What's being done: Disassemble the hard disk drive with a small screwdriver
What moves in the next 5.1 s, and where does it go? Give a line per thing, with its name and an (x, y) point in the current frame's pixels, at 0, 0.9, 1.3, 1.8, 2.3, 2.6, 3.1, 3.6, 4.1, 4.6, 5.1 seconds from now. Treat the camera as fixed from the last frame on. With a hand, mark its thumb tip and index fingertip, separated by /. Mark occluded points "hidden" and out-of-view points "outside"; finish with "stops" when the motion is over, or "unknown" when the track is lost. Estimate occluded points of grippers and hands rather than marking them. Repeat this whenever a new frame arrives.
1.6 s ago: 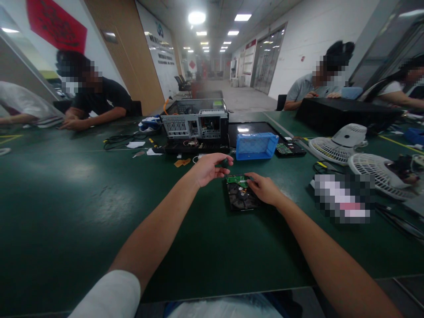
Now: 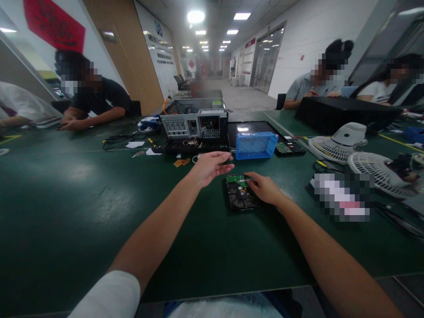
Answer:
left hand: (229, 155)/(231, 155) (227, 154)/(228, 153) (224, 154)/(227, 153) (222, 151)/(227, 152) (222, 149)/(222, 153) (225, 152)/(228, 153) (223, 151)/(226, 152) (225, 153)/(227, 152) stops

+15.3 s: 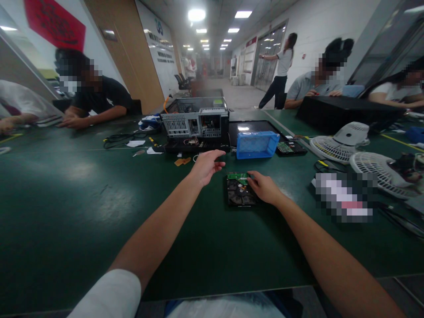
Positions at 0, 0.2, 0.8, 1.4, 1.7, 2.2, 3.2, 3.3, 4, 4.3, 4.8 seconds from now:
small dark screwdriver: (221, 158) (220, 158) (224, 161) (227, 163) (224, 161) (223, 160) (228, 163) (228, 164) (227, 159) stops
left hand: (224, 152)/(224, 153) (224, 151)/(225, 152) (228, 153)/(229, 153) (231, 155)/(231, 156) (226, 153)/(227, 155) (226, 153)/(226, 155) (233, 155)/(232, 156) (234, 156)/(234, 157) (229, 151)/(231, 150) (231, 150)/(233, 152) (231, 153)/(229, 154)

